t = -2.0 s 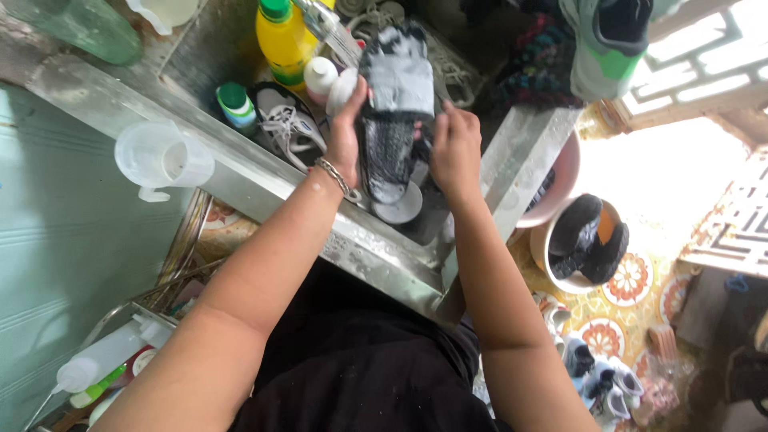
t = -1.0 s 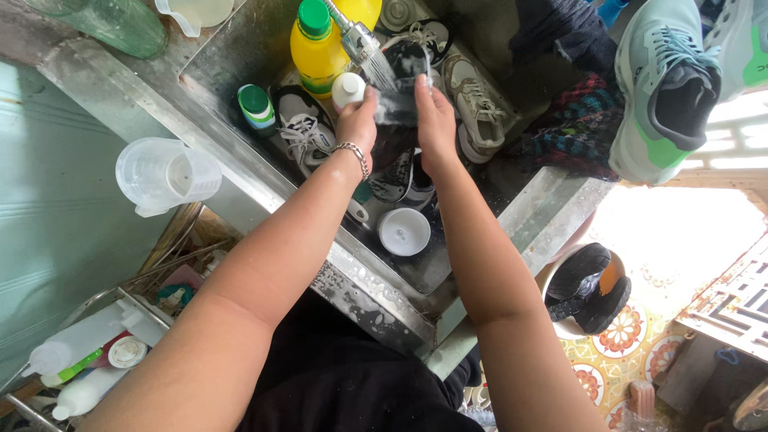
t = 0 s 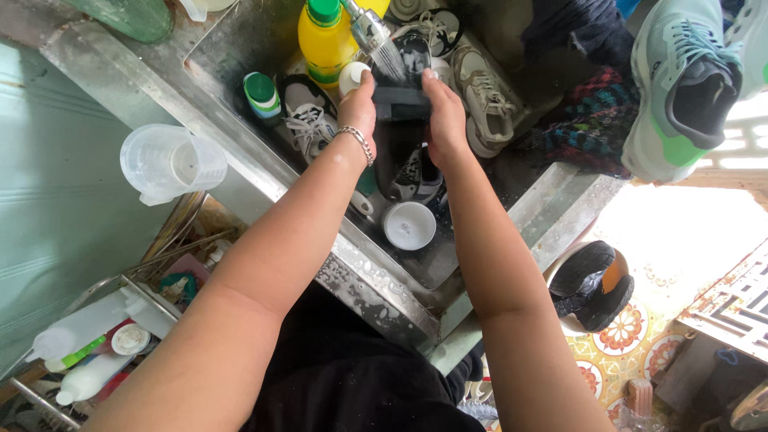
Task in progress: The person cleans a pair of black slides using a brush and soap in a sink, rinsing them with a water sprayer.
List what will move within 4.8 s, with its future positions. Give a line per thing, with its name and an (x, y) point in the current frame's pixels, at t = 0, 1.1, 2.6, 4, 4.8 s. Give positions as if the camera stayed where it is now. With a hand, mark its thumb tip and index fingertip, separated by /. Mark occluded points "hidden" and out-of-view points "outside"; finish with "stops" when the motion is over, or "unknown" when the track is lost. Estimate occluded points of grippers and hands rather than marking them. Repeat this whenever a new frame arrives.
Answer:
black slide sandal: (402, 106) (409, 91) (413, 82) (438, 56) (411, 114)
left hand: (364, 70)/(362, 77) (383, 99)/(375, 53) (378, 88)/(378, 60) (405, 99)/(402, 75) (382, 99)/(383, 77)
right hand: (431, 72)/(412, 79) (443, 62)/(432, 54) (447, 58)/(431, 53) (430, 67)/(447, 46) (413, 115)/(422, 90)

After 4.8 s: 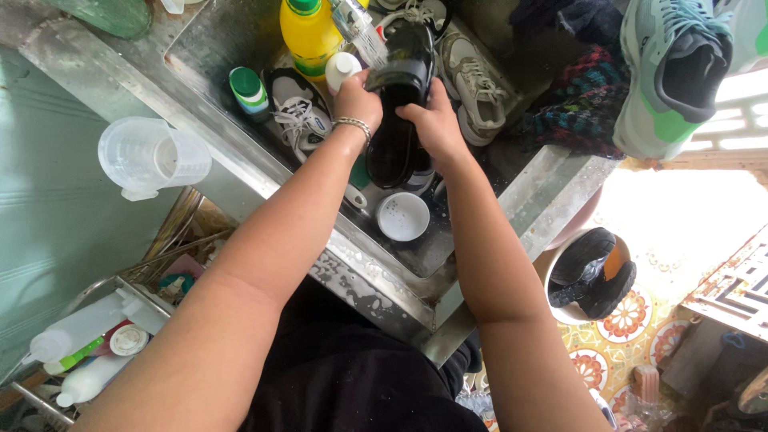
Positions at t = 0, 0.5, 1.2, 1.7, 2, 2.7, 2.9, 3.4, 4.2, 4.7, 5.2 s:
black slide sandal: (400, 102) (395, 90) (382, 115) (397, 70) (405, 62) (423, 54) (421, 52) (398, 86) (400, 120) (386, 88) (385, 79)
left hand: (370, 89)/(370, 67) (369, 88)/(378, 60) (362, 47)/(369, 41) (372, 34)/(381, 53) (367, 47)/(369, 74) (370, 46)/(380, 54) (365, 54)/(372, 59) (381, 88)/(386, 90) (414, 107)/(410, 112) (419, 102)/(410, 87) (373, 68)/(380, 83)
right hand: (401, 103)/(408, 77) (386, 134)/(432, 69) (395, 89)/(389, 91) (419, 57)/(419, 43) (433, 51)/(431, 37) (457, 43)/(453, 28) (437, 47)/(448, 23) (412, 75)/(410, 60) (406, 78)/(386, 95) (404, 67)/(386, 72) (395, 73)/(389, 75)

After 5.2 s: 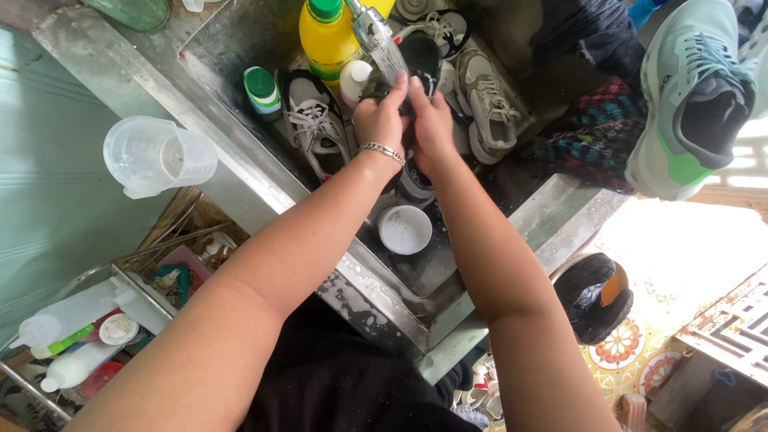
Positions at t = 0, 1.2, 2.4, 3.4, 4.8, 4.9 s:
black slide sandal: (406, 86) (427, 80) (537, 115) (543, 109) (540, 97) (541, 98)
left hand: (395, 74)/(399, 89) (403, 67)/(416, 68) (395, 41)/(409, 79) (388, 50)/(396, 79) (437, 49)/(442, 65) (424, 48)/(439, 77)
right hand: (416, 81)/(409, 83) (441, 79)/(431, 72) (530, 168)/(586, 142) (538, 140)/(571, 120) (540, 126)/(569, 110) (543, 123)/(571, 107)

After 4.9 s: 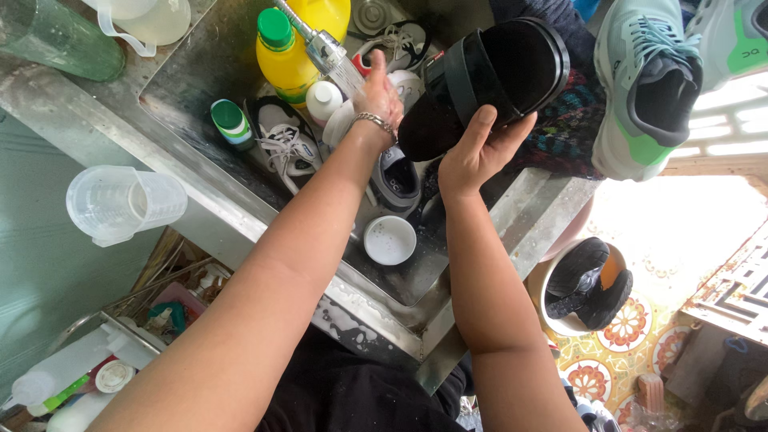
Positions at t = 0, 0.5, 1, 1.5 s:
black slide sandal: (485, 89) (474, 89) (492, 95) (601, 297)
left hand: (375, 56)/(396, 80) (381, 83)/(373, 66) (433, 102)/(440, 98) (447, 186)/(458, 159)
right hand: (490, 112)/(516, 92) (489, 93)/(493, 83) (504, 142)/(535, 113) (665, 348)/(668, 333)

